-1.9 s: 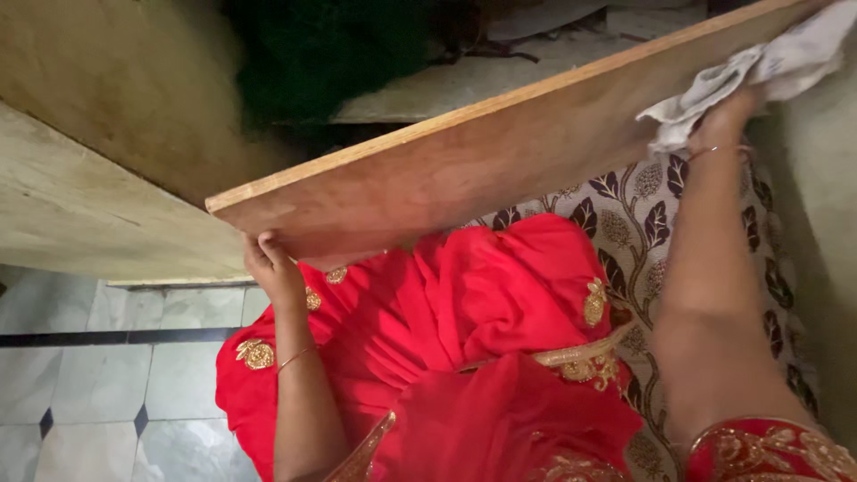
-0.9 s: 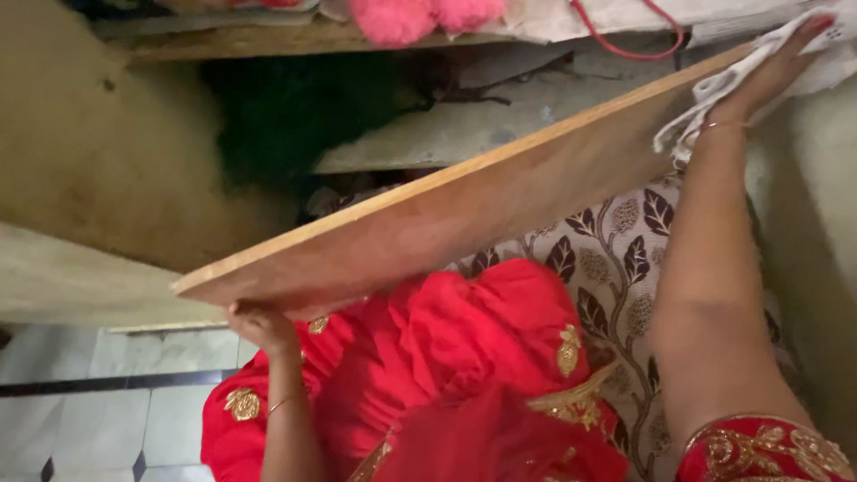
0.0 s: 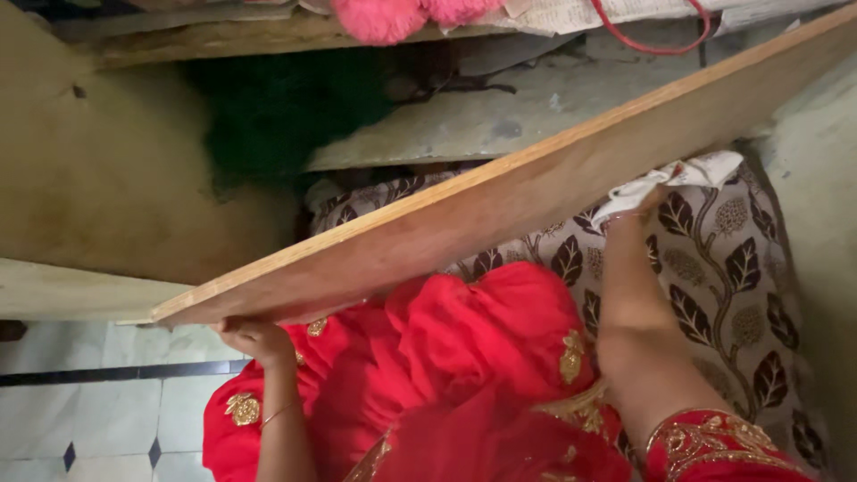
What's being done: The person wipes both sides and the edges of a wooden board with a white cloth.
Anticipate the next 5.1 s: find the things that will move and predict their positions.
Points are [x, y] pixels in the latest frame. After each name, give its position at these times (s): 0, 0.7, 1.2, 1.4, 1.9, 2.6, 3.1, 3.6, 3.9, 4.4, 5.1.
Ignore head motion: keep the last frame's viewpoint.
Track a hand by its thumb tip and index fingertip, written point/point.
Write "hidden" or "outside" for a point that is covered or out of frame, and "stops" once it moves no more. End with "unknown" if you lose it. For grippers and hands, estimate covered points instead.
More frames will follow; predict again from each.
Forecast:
rectangular plywood board: [506, 204] [487, 206] [485, 199] [488, 198] [487, 203] [482, 196] [445, 216] [478, 199] [478, 199] [478, 206] [481, 197]
white cloth: [667, 181] [708, 108] [604, 199] [570, 216] [493, 238] [254, 261] [223, 258] [325, 299] [309, 299] [158, 289] [320, 255]
left hand: [229, 330]/[242, 317] [231, 318]/[248, 300] [231, 310]/[228, 286] [235, 309]/[249, 304] [232, 316]/[246, 311] [238, 309]/[240, 303] [178, 329]/[193, 313] [175, 337]/[162, 332] [183, 329]/[180, 325] [251, 305]/[233, 292] [256, 300]/[246, 293]
right hand: [678, 162]/[662, 154] [659, 112]/[671, 96] [592, 179]/[595, 190] [575, 194]/[567, 202] [480, 220]/[474, 222] [225, 295]/[223, 268] [154, 298]/[136, 284] [293, 324]/[293, 317] [277, 348]/[279, 344] [124, 310]/[64, 271] [313, 247]/[271, 223]

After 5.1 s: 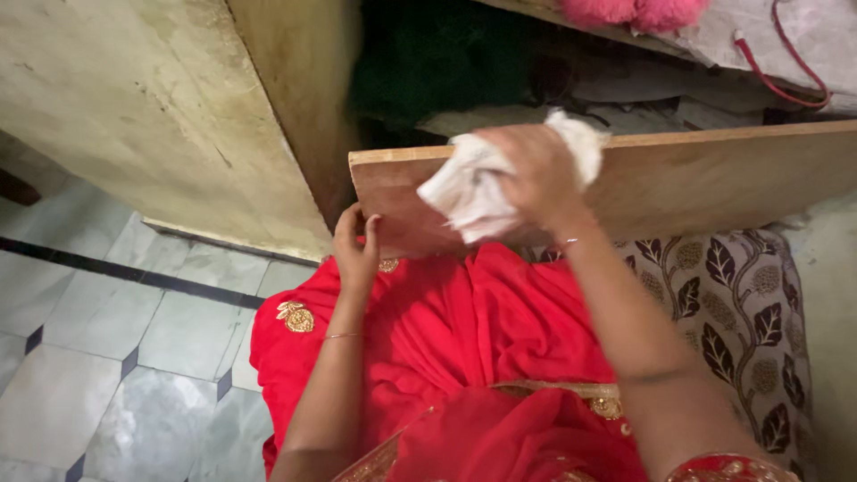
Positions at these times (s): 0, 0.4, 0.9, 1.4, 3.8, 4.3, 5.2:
rectangular plywood board: [599, 187] [587, 190] [586, 187] [578, 189] stops
white cloth: [506, 174] [627, 158] [439, 176] [569, 159] hidden [797, 178] [632, 167]
left hand: [376, 216]/[365, 207] [374, 215]/[360, 206] [365, 219]/[361, 212] [367, 220]/[361, 214] [361, 226]/[358, 217] stops
right hand: [496, 167]/[481, 131] [621, 138]/[644, 121] [413, 171]/[390, 135] [523, 185]/[537, 134] unknown

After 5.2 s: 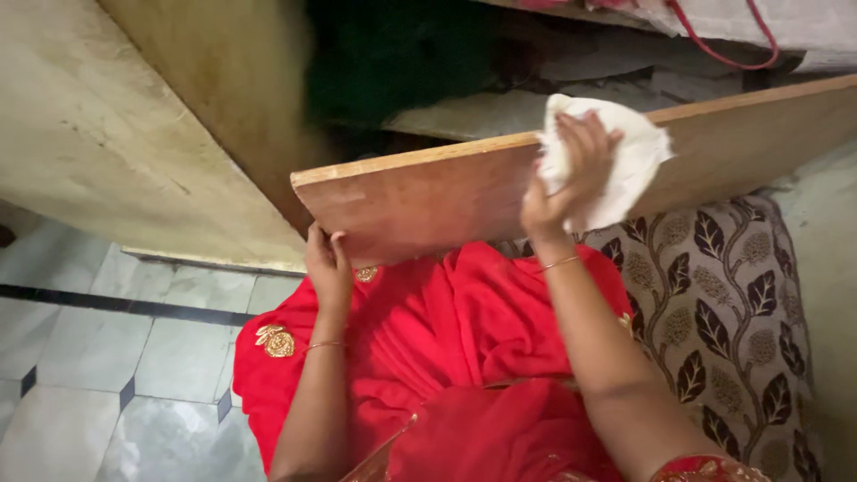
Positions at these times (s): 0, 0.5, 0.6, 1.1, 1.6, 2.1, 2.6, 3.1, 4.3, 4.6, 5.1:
rectangular plywood board: [558, 183] [561, 182] [560, 181] [558, 183] [558, 176] [561, 184] [560, 188] [579, 184] stops
white cloth: [603, 158] [372, 218] [372, 218] [488, 199] [690, 165] [762, 153] [799, 161] [674, 211] [641, 223] [635, 217] [688, 160]
right hand: [543, 154]/[578, 123] [330, 249]/[303, 218] [331, 255]/[307, 217] [447, 215]/[434, 188] [667, 165]/[703, 115] [843, 111]/[848, 112] outside [742, 197]/[709, 182] [694, 202]/[679, 202] [680, 199]/[660, 202] [637, 157]/[658, 150]

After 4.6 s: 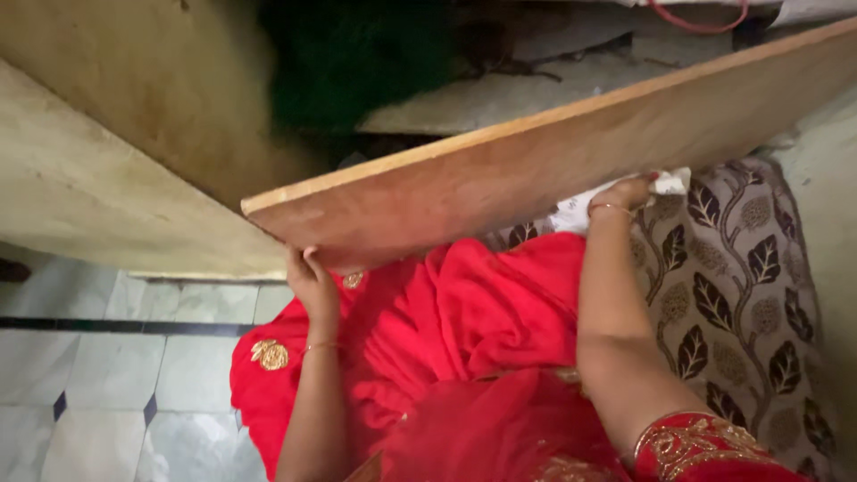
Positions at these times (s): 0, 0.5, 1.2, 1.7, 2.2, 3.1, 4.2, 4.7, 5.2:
white cloth: [616, 197] [653, 136] [344, 222] [380, 271] [437, 257] [400, 213] [468, 250] [463, 220] [503, 208]
left hand: [308, 249]/[310, 247] [307, 247]/[308, 241] [272, 255]/[282, 236] [297, 246]/[302, 235] [302, 247]/[304, 237] [301, 248]/[305, 239] [301, 248]/[305, 241] [301, 250]/[306, 243] [303, 252]/[308, 247]
right hand: [659, 174]/[641, 179] [600, 139]/[624, 128] [329, 264]/[297, 244] [367, 280]/[358, 275] [414, 269]/[405, 260] [368, 237]/[347, 225] [448, 245]/[448, 227] [434, 232]/[439, 209] [492, 196]/[500, 171]

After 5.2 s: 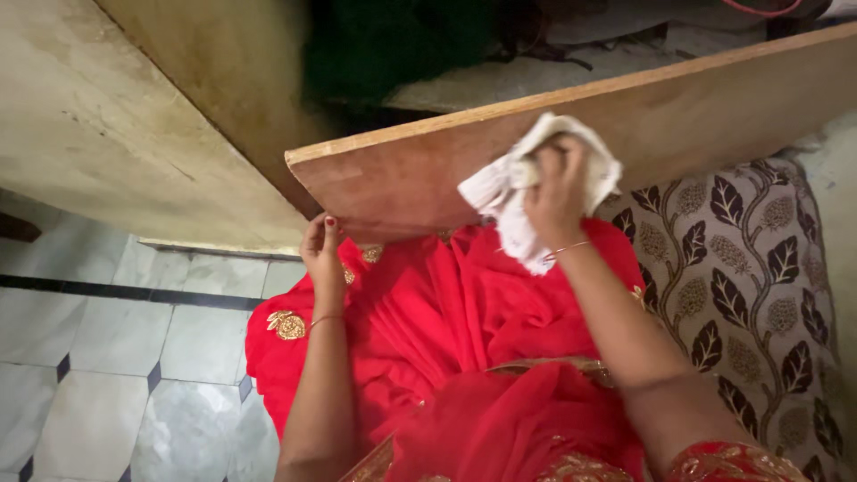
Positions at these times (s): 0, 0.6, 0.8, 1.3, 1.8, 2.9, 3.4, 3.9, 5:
rectangular plywood board: [560, 153] [565, 150] [563, 148] [565, 152] [570, 150] [556, 153] [557, 151] [555, 150] [568, 192]
white cloth: [538, 185] [737, 123] [724, 133] [595, 186] [461, 220] [351, 161] [460, 121] [676, 73] [669, 154]
left hand: [328, 220]/[333, 215] [328, 220]/[333, 215] [328, 219]/[332, 214] [328, 219]/[333, 217] [332, 215]/[338, 213] [327, 222]/[326, 209] [328, 218]/[333, 212] [328, 219]/[333, 214] [326, 248]/[344, 231]
right hand: [527, 172]/[539, 146] [778, 103]/[818, 99] [752, 120]/[767, 128] [613, 175]/[619, 188] [467, 197]/[471, 200] [310, 175]/[291, 132] [428, 147]/[426, 111] [666, 80]/[677, 51] [662, 135]/[677, 118]

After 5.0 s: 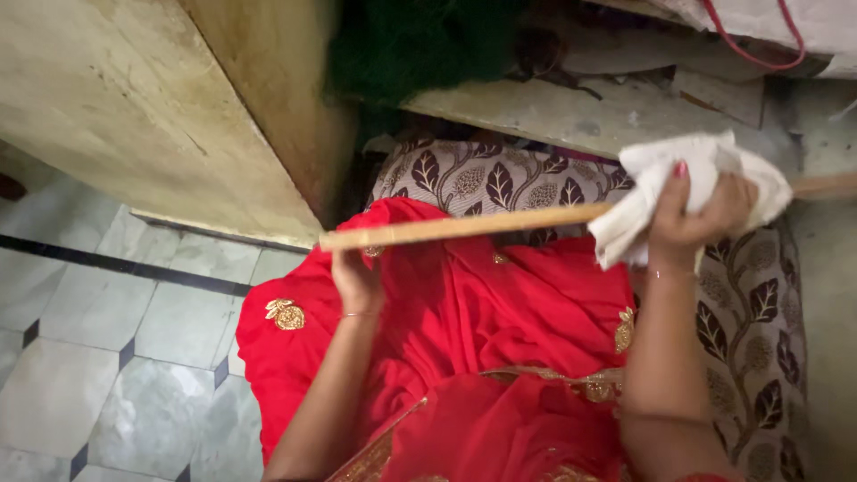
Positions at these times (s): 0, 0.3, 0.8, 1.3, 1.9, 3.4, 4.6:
rectangular plywood board: [583, 214] [588, 258] [565, 232] [563, 239] [544, 226] [567, 240] [585, 247]
white cloth: [686, 190] [701, 272] [593, 310] [465, 277] [385, 271] [562, 175] [664, 210]
left hand: [332, 242]/[352, 227] [375, 250]/[399, 250] [384, 237]/[378, 181] [367, 229]/[372, 195] [320, 217]/[372, 198] [352, 218]/[377, 191] [381, 243]/[391, 208]
right hand: [681, 171]/[697, 156] [702, 263]/[709, 245] [564, 319]/[566, 311] [429, 325]/[411, 279] [368, 352]/[347, 331] [538, 158]/[551, 141] [637, 179]/[649, 175]

